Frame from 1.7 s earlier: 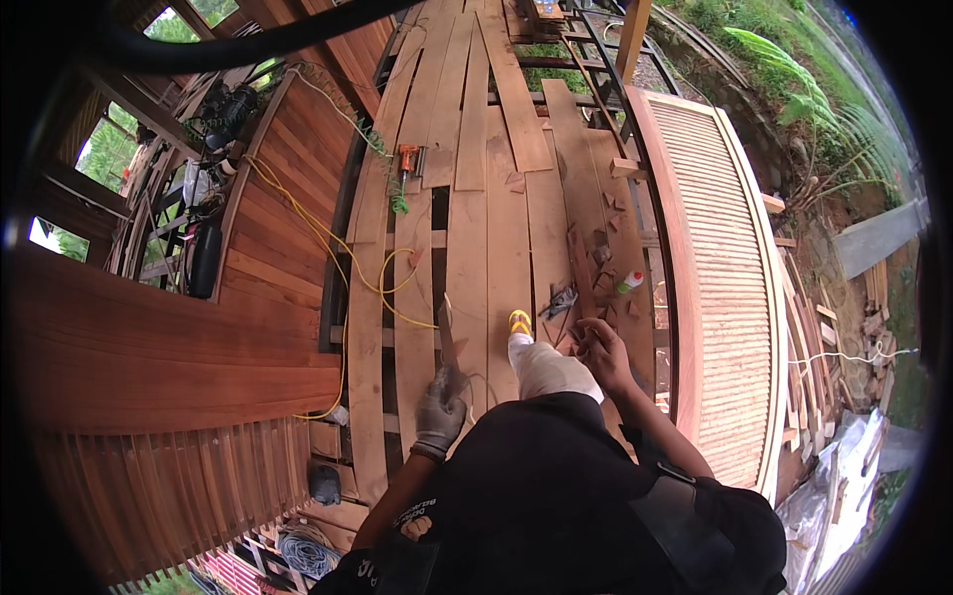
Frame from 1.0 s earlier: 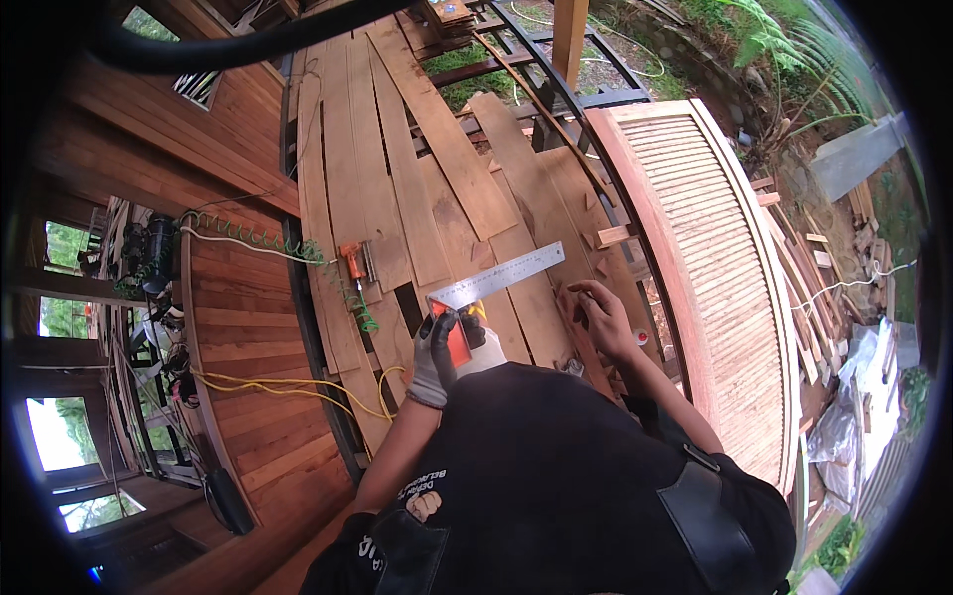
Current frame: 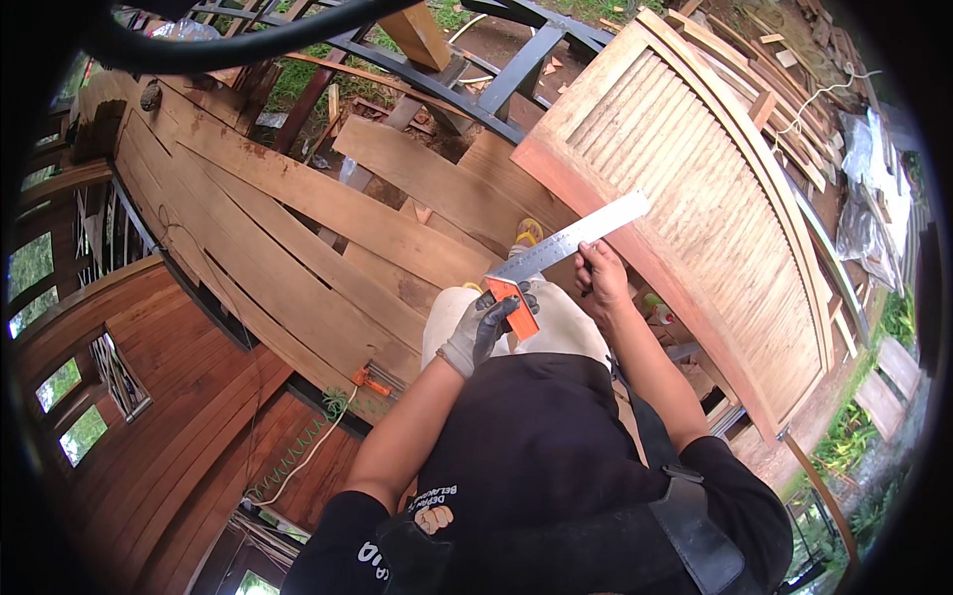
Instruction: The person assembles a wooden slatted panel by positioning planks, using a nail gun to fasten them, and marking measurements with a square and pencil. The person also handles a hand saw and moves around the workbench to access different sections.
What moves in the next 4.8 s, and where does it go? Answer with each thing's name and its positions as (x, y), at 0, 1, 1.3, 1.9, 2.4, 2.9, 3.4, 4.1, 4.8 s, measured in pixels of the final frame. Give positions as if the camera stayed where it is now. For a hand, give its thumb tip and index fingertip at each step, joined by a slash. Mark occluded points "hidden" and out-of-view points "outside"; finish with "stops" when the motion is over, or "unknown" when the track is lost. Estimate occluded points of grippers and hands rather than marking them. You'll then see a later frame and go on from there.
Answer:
steel try square with orange handle: (551, 250) (561, 182) (558, 176) (563, 183) (552, 178) (602, 165) (607, 161) (557, 175) (570, 178)
short pencil: (585, 289) hidden hidden (569, 168) (550, 162) hidden hidden hidden hidden
left hand: (516, 303)/(524, 288) (520, 181)/(521, 188) (522, 170)/(525, 181) (529, 182)/(527, 187) (531, 180)/(530, 179) (533, 177)/(530, 178) (536, 173)/(534, 176) (535, 177)/(533, 179) (529, 180)/(525, 185)
right hand: (582, 243)/(584, 251) (589, 188)/(585, 195) (591, 195)/(584, 197) (568, 174)/(566, 168) (555, 166)/(550, 160) (533, 162)/(520, 156) (530, 164)/(523, 164) (559, 157)/(548, 155) (607, 179)/(602, 173)

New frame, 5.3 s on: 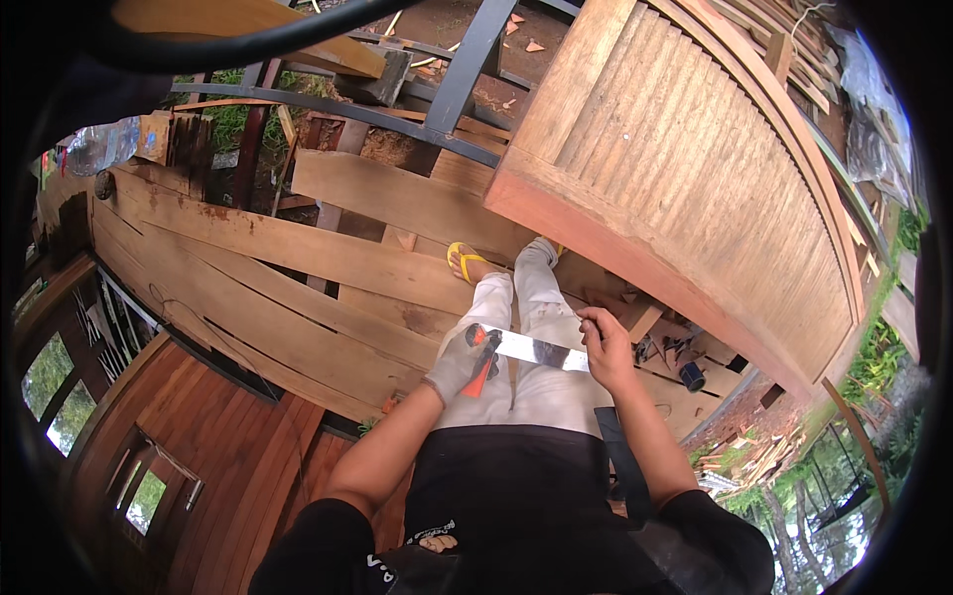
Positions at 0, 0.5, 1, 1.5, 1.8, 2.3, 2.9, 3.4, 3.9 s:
steel try square with orange handle: (521, 348) (604, 302) (656, 241) (667, 76) (654, 40) outside outside outside (644, 4)
short pencil: (582, 312) (636, 287) (688, 260) (685, 130) (672, 58) hidden hidden hidden hidden
left hand: (499, 335)/(494, 341) (588, 283)/(581, 293) (623, 237)/(615, 222) (641, 63)/(630, 58) (651, 47)/(651, 47) (633, 4)/(631, 10) (625, 10)/outside (642, 15)/outside (647, 11)/outside
right hand: (586, 324)/(580, 318) (629, 335)/(643, 303) (662, 288)/(681, 265) (673, 106)/(668, 110) (675, 66)/(673, 65) outside outside outside outside

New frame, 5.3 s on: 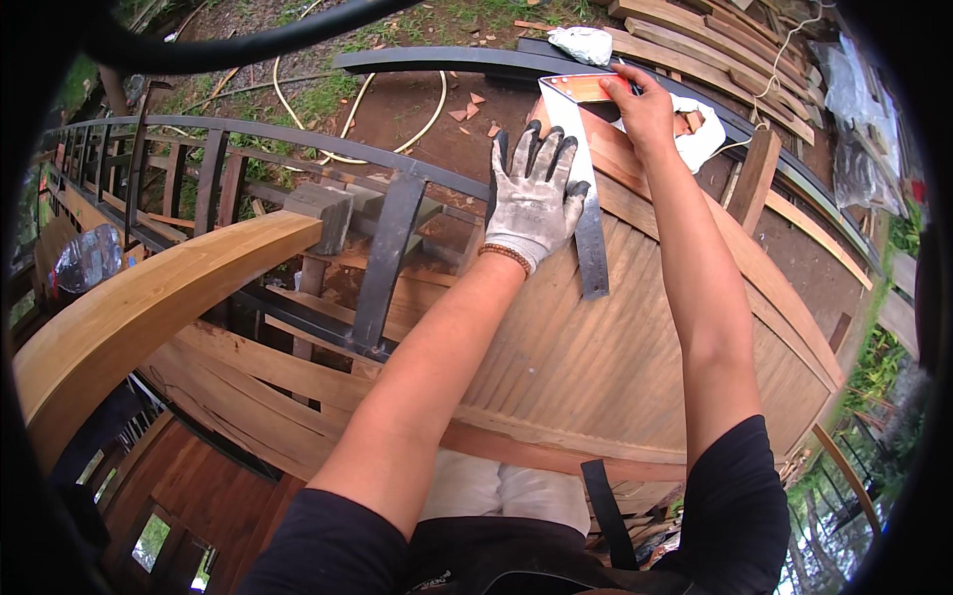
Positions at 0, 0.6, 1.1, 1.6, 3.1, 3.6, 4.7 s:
steel try square with orange handle: (578, 161) (587, 156) (593, 160) (596, 161) (601, 165) (602, 165) (605, 188)
left hand: (578, 194)/(571, 143) (591, 203)/(590, 150) (595, 206)/(595, 151) (596, 204)/(588, 144) (600, 208)/(593, 149) (590, 204)/(594, 148) (589, 206)/(587, 156)
right hand: (602, 79)/(612, 68) (612, 78)/(616, 65) (618, 79)/(621, 66) (618, 78)/(621, 65) (619, 71)/(618, 57) (620, 72)/(620, 58) (562, 104)/(563, 94)

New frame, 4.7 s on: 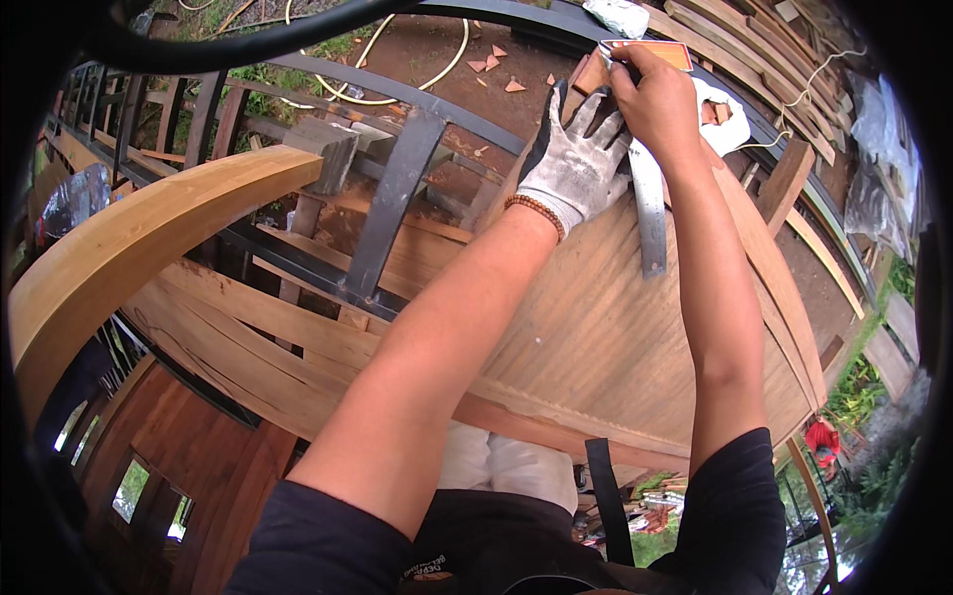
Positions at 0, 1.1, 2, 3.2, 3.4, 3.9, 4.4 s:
steel try square with orange handle: (645, 161) (645, 162) (645, 167) (737, 222) (687, 389) (631, 434) (618, 498)
short pencil: (609, 57) (613, 82) hidden hidden hidden hidden hidden
left hand: (625, 177)/(631, 124) (627, 174)/(630, 126) (611, 166)/(623, 104) (536, 237)/(553, 197) (458, 387)/(473, 359) (475, 357)/(469, 342) (536, 515)/(541, 504)
right hand: (617, 64)/(617, 55) (624, 85)/(624, 82) (624, 97)/(621, 92) (643, 266)/(672, 255) (601, 381)/(625, 375) (564, 417)/(576, 406) (523, 520)/(528, 506)

